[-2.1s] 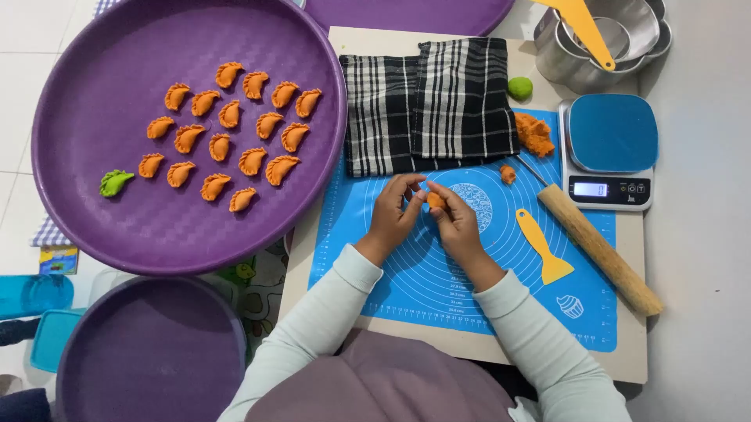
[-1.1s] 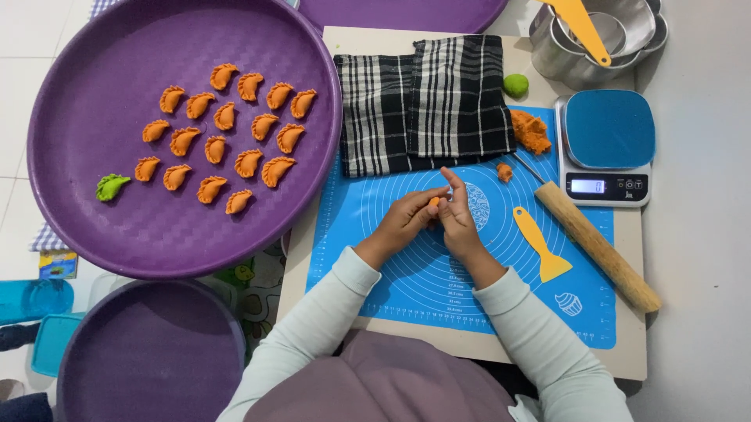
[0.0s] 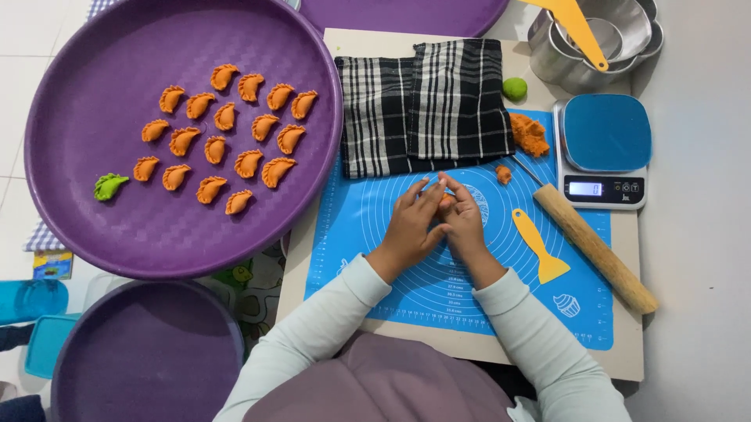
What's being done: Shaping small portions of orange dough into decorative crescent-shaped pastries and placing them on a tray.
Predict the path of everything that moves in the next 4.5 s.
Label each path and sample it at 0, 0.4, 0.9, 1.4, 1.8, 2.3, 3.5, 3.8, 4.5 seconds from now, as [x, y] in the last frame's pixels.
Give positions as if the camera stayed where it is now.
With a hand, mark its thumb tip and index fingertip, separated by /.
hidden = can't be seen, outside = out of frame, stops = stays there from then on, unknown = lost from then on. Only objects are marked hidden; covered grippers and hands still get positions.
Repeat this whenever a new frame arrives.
orange dough portion: [446, 202] [449, 199] [453, 195] [449, 204] [441, 208] [429, 204] [426, 203] [425, 205] [437, 209]
left hand: [453, 227]/[444, 181] [462, 234]/[456, 193] [429, 203]/[433, 181] [434, 204]/[442, 187] [437, 204]/[447, 200] [434, 203]/[443, 192] [432, 204]/[438, 202] [426, 198]/[433, 203] [442, 213]/[444, 196]
right hand: [442, 200]/[440, 174] [454, 188]/[446, 194] [440, 196]/[451, 175] [453, 202]/[437, 199] [438, 220]/[429, 186] [427, 217]/[428, 178] [438, 214]/[422, 180] [415, 215]/[420, 184] [446, 204]/[417, 189]

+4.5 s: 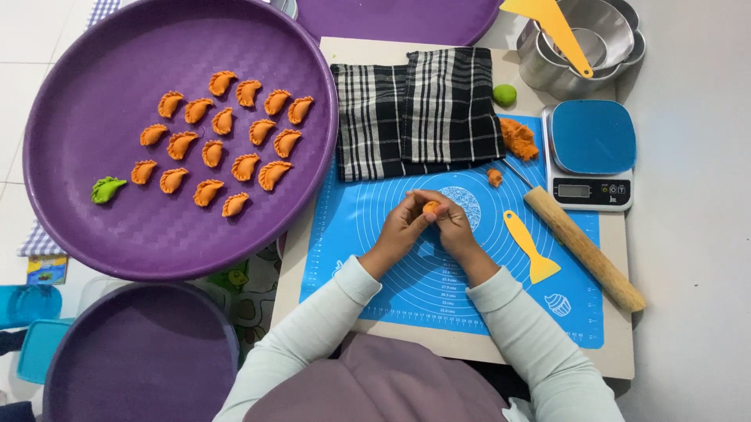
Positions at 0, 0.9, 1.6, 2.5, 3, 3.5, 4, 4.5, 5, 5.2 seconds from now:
orange dough portion: [431, 209] [425, 205] [429, 207] [436, 204] [503, 180] [601, 142] [603, 148] stops
left hand: [435, 213]/[438, 196] [429, 208]/[434, 212] [435, 212]/[437, 201] [441, 217]/[435, 191] [430, 209]/[425, 178] stops
right hand: [439, 203]/[411, 190] [422, 205]/[412, 192] [435, 203]/[418, 181] [439, 200]/[427, 189] [501, 181]/[517, 163] [611, 156]/[607, 129] [633, 202]/[628, 188] [616, 208]/[613, 189] [504, 189]/[507, 177] [490, 183]/[503, 166]

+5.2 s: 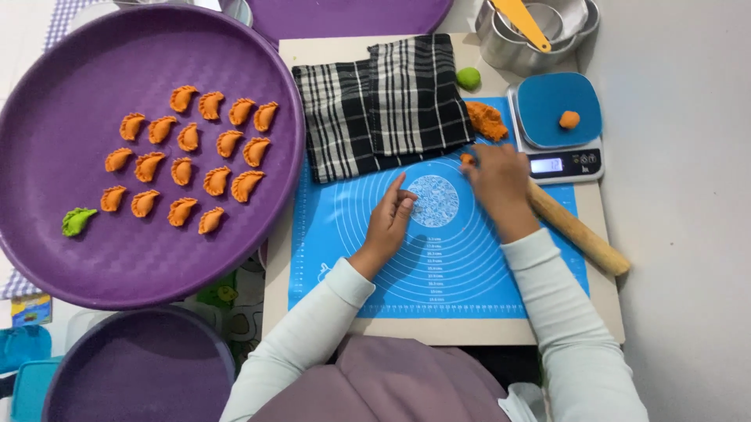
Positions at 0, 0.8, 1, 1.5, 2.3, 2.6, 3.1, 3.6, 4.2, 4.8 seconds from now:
right hand: [465, 167]/[475, 149] [484, 123]/[499, 112] [486, 121]/[497, 117] [492, 125]/[490, 125] [562, 119]/[567, 103] [564, 119]/[564, 95] [599, 102]/[591, 97] [607, 150]/[599, 141] [601, 176]/[600, 161] [585, 183]/[580, 161]

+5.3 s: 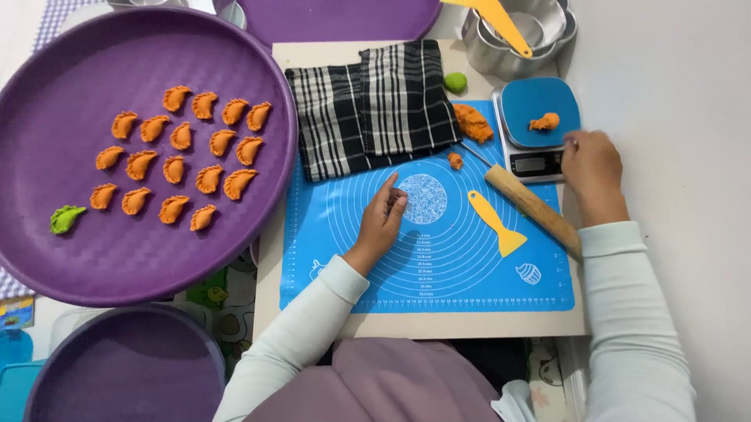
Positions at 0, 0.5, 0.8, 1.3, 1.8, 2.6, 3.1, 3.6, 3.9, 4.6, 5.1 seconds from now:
orange dough portion: [548, 121] [535, 126] [474, 138] [394, 191] [405, 199] [387, 201] [392, 206] [397, 205] [402, 203] [392, 199] [389, 196]
left hand: [403, 199]/[396, 173] [407, 202]/[400, 177] [406, 202]/[401, 178] [398, 197]/[392, 172] [397, 198]/[405, 177] [405, 197]/[404, 204] [386, 193]/[399, 213] [401, 227]/[409, 202] [403, 204]/[417, 199] [399, 200]/[409, 187] [389, 192]/[401, 191]
right hand: [573, 142]/[565, 139] [535, 125]/[544, 117] [484, 144]/[465, 137] [406, 194]/[397, 169] [398, 200]/[395, 189] [395, 220]/[380, 196] [389, 225]/[389, 182] [394, 213]/[387, 193] [401, 203]/[388, 199] [395, 205]/[391, 173] [386, 211]/[392, 174]

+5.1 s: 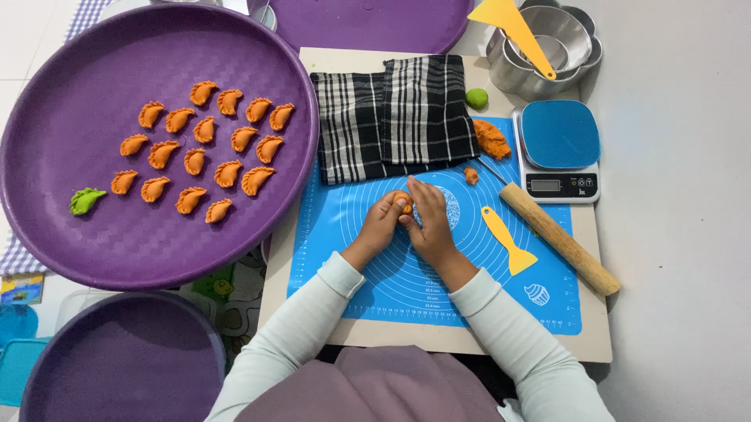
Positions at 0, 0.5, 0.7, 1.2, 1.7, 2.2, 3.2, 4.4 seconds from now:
orange dough portion: [402, 203] [415, 206] [421, 206] [406, 206] [409, 207] [412, 210] [397, 206] [401, 208]
left hand: [402, 198]/[413, 199] [410, 210]/[425, 204] [413, 209]/[427, 208] [413, 209]/[417, 206] [406, 200]/[417, 210] [415, 209]/[423, 210] [412, 207]/[413, 205] [411, 207]/[416, 211]
right hand: [398, 217]/[407, 181] [413, 207]/[404, 195] [424, 201]/[409, 199] [416, 208]/[397, 187] [401, 220]/[399, 190] [423, 205]/[396, 199] [395, 238]/[399, 182] [398, 221]/[400, 190]

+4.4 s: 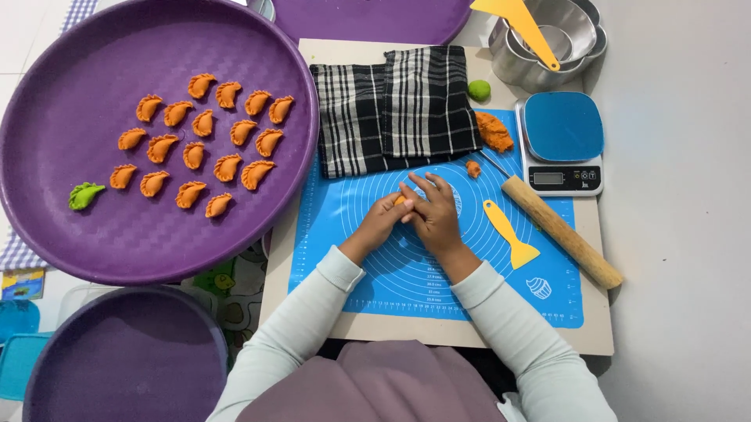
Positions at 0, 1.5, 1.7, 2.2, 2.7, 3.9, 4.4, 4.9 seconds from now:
black and white plaid cloth: [397, 111] [397, 111] [397, 111] [391, 112] [396, 113] [358, 113] stops
left hand: [412, 201]/[417, 205] [409, 210]/[419, 199] [412, 211]/[419, 199] [416, 212]/[419, 201] [418, 213]/[421, 202] [414, 216]/[405, 221] [421, 218]/[424, 202] [421, 217]/[424, 201]
right hand: [399, 215]/[401, 184] [430, 183]/[435, 166] [436, 171]/[442, 156] [446, 153]/[470, 130] [456, 147]/[476, 140] [345, 174]/[332, 167] [436, 124]/[440, 100] [429, 120]/[435, 99]

